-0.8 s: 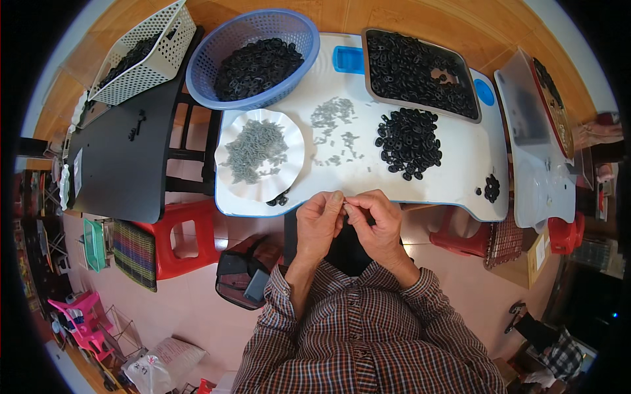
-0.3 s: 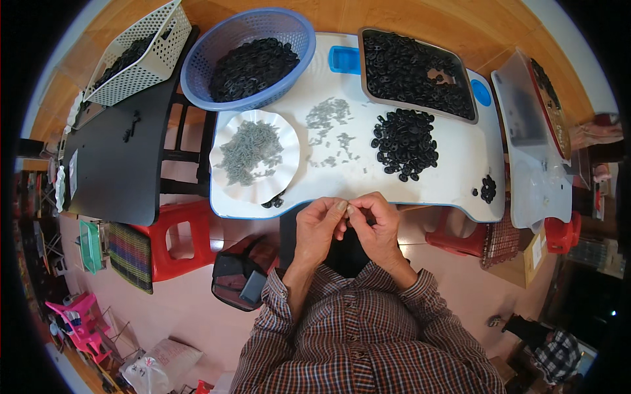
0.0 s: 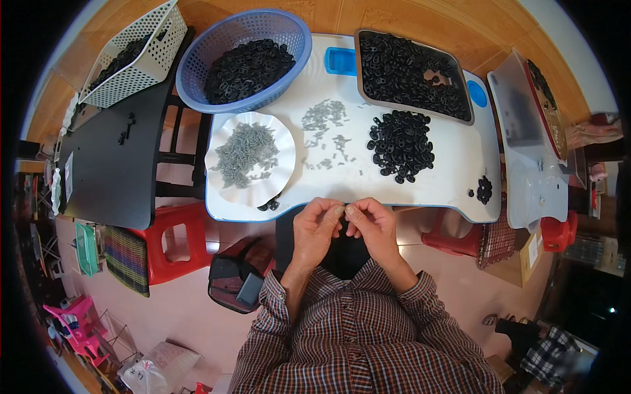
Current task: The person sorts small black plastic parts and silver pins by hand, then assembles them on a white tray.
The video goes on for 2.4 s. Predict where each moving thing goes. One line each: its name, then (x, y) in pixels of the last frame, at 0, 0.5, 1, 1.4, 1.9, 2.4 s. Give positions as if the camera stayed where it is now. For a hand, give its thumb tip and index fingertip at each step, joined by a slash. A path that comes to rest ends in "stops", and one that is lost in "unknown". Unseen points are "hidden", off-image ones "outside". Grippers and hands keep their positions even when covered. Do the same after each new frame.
left hand: (339, 208)/(342, 207) (340, 208)/(342, 209) (329, 201)/(335, 210) (319, 204)/(328, 206) (323, 203)/(331, 206) (342, 210)/(346, 206)
right hand: (351, 211)/(349, 211) (348, 211)/(347, 214) (345, 201)/(348, 201) (342, 186)/(344, 184) (343, 207)/(346, 205) (351, 210)/(348, 213)

